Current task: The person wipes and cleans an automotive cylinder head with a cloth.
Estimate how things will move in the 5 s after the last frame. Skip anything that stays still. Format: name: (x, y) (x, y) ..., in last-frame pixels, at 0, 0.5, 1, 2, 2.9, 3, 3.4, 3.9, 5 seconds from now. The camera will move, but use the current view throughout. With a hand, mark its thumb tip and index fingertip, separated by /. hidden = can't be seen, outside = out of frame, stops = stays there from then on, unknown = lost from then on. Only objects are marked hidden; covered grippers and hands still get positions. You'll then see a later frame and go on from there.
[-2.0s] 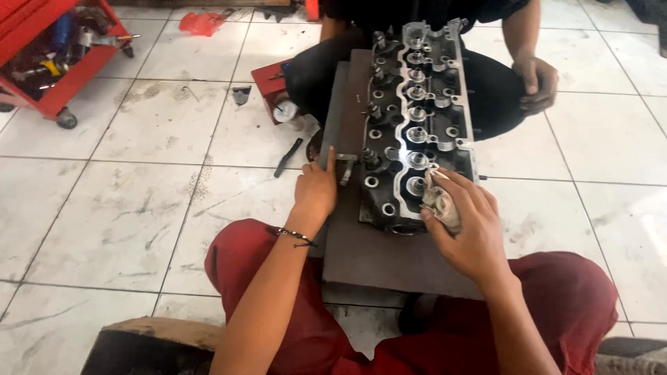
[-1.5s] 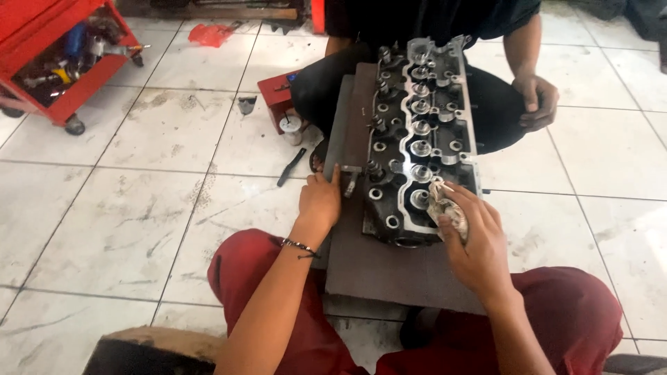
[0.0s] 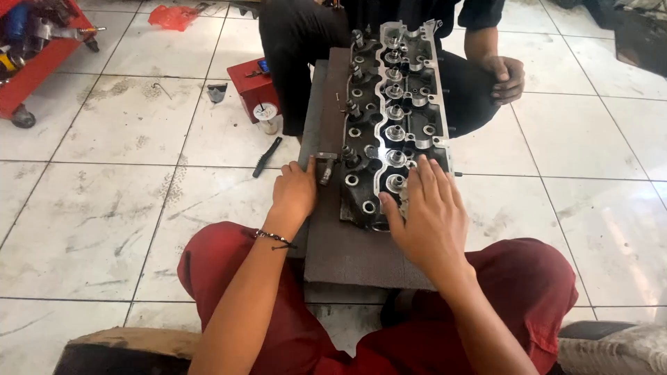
left hand: (303, 189)/(309, 156) (304, 188)/(310, 156) (303, 187)/(311, 157) (283, 152)/(302, 161) (299, 181)/(311, 187) (298, 181)/(308, 187) (305, 185)/(306, 183) (307, 184)/(318, 188) (300, 187)/(306, 187)
right hand: (385, 197)/(415, 170) (393, 187)/(413, 172) (396, 189)/(412, 182) (396, 190)/(412, 176) (399, 183)/(417, 176) (401, 184)/(418, 176) (412, 185)/(417, 181) (417, 177)/(417, 174) (426, 196)/(422, 175)

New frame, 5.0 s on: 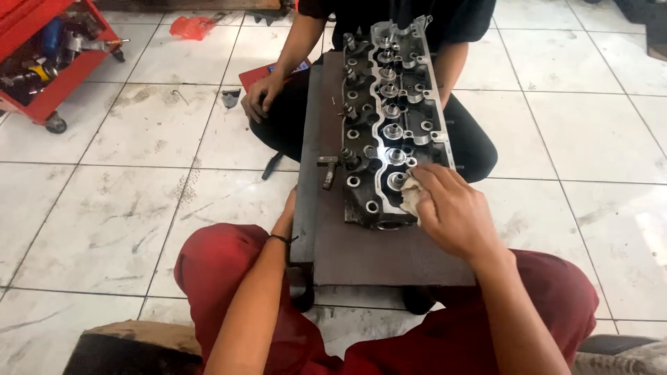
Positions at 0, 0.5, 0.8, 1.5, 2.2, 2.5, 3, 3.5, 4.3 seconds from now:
metal cylinder head: (394, 125) (394, 125) (394, 125) (398, 124) (396, 188) (392, 206) (374, 87) (386, 200) (394, 155)
dirty white cloth: (414, 196) (439, 189) (471, 202) hidden hidden hidden (403, 183) (421, 317) hidden
left hand: (310, 186)/(316, 187) (316, 184)/(325, 185) (309, 183)/(320, 186) (316, 184)/(322, 184) (322, 187)/(327, 189) (324, 182)/(329, 185) (306, 176)/(314, 180) (301, 240)/(309, 229) (290, 180)/(300, 184)
right hand: (424, 189)/(421, 169) (473, 169)/(461, 154) (522, 181)/(508, 161) (393, 195)/(422, 167) (405, 296)/(426, 275) (429, 314)/(432, 296) (388, 125)/(399, 130) (411, 306)/(417, 281) (423, 238)/(431, 224)

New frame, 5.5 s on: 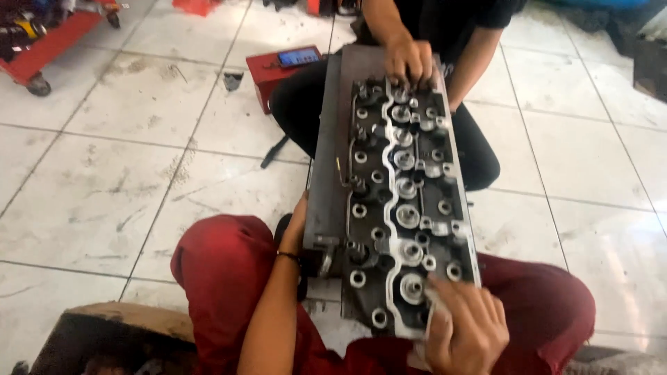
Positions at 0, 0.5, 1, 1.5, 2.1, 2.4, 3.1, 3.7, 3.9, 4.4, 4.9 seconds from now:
metal cylinder head: (407, 198) (403, 89) (400, 214) (394, 88) (396, 213) (388, 110) (399, 172) (394, 155) (387, 104) (387, 110) (408, 237)
dirty white cloth: (427, 328) (422, 184) (428, 334) (410, 182) (397, 361) (393, 214) (414, 326) (410, 291) (407, 209) (409, 210) (423, 365)
right hand: (432, 307)/(429, 281) (425, 124)/(433, 137) (420, 323)/(427, 303) (414, 122)/(418, 129) (404, 325)/(409, 295) (403, 156)/(404, 158) (409, 270)/(413, 264) (440, 231)/(428, 230) (431, 153)/(426, 159) (381, 205)/(406, 162) (413, 358)/(428, 328)

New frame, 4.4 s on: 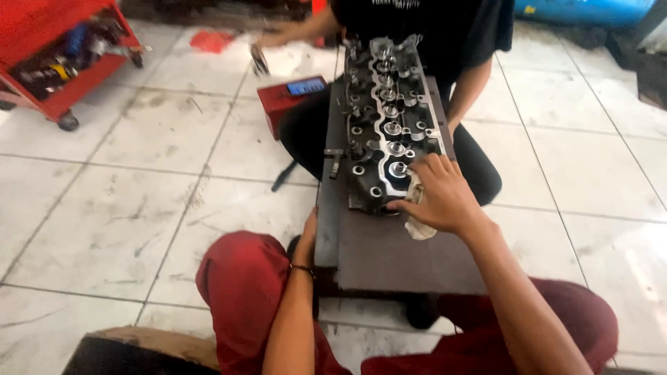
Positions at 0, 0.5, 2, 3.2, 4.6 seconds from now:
metal cylinder head: (393, 123) (418, 238) (432, 232) (390, 128) (389, 102)
dirty white cloth: (418, 211) (439, 360) (461, 353) (408, 237) (421, 191)
right hand: (391, 208)/(413, 168) (429, 354)/(442, 324) (449, 341)/(465, 315) (398, 180)/(406, 181) (401, 138)/(416, 142)

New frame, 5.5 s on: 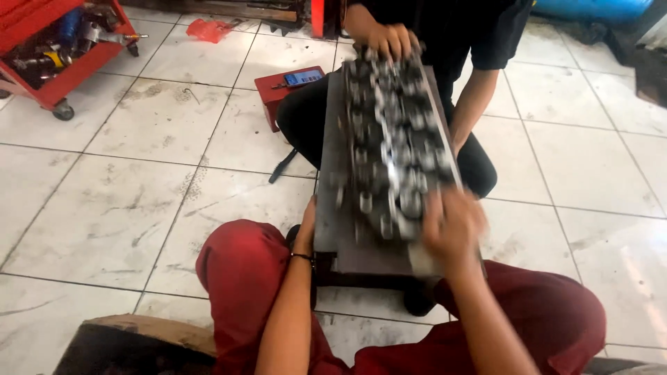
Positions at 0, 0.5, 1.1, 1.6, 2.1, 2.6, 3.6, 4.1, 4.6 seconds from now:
metal cylinder head: (400, 146) (391, 120) (391, 120) (392, 166) (384, 93) (397, 203) (392, 195) (382, 121) (386, 175)
dirty white cloth: (422, 257) (411, 220) (410, 219) (421, 292) (397, 182) (428, 335) (418, 343) (389, 217) (416, 281)
right hand: (436, 196)/(436, 204) (403, 162)/(411, 168) (425, 164)/(423, 169) (410, 237)/(418, 235) (402, 126)/(410, 142) (425, 284)/(423, 282) (434, 269)/(425, 271) (380, 177)/(396, 169) (420, 227)/(427, 240)

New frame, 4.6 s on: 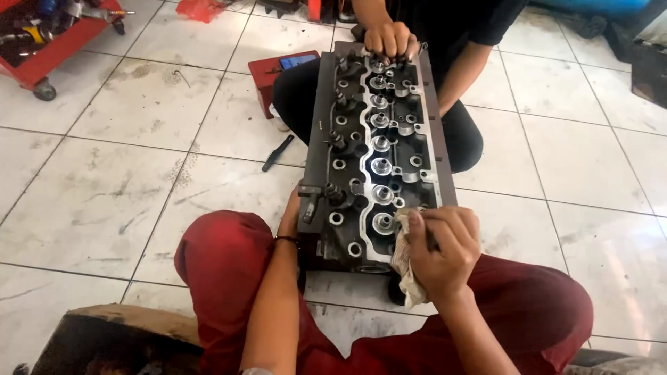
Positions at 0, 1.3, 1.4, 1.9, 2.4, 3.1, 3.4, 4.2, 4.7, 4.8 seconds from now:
metal cylinder head: (380, 156) (377, 92) (379, 122) (387, 142) (387, 81) (385, 111) (372, 77) (379, 78) (382, 159) (387, 170)
dirty white cloth: (409, 266) (394, 193) (392, 237) (403, 259) (394, 181) (396, 210) (377, 169) (398, 163) (402, 300) (407, 300)
left hand: (313, 184)/(315, 179) (315, 171)/(318, 171) (317, 173)/(320, 173) (317, 178)/(321, 177) (316, 181)/(320, 180) (316, 173)/(325, 172) (316, 172)/(327, 173) (313, 172)/(326, 175) stops
right hand: (415, 211)/(422, 224) (387, 133)/(400, 140) (387, 176)/(399, 182) (419, 200)/(418, 204) (390, 124)/(403, 131) (410, 158)/(412, 163) (378, 121)/(387, 129) (405, 111)/(405, 117) (402, 240)/(407, 234) (411, 245)/(414, 241)

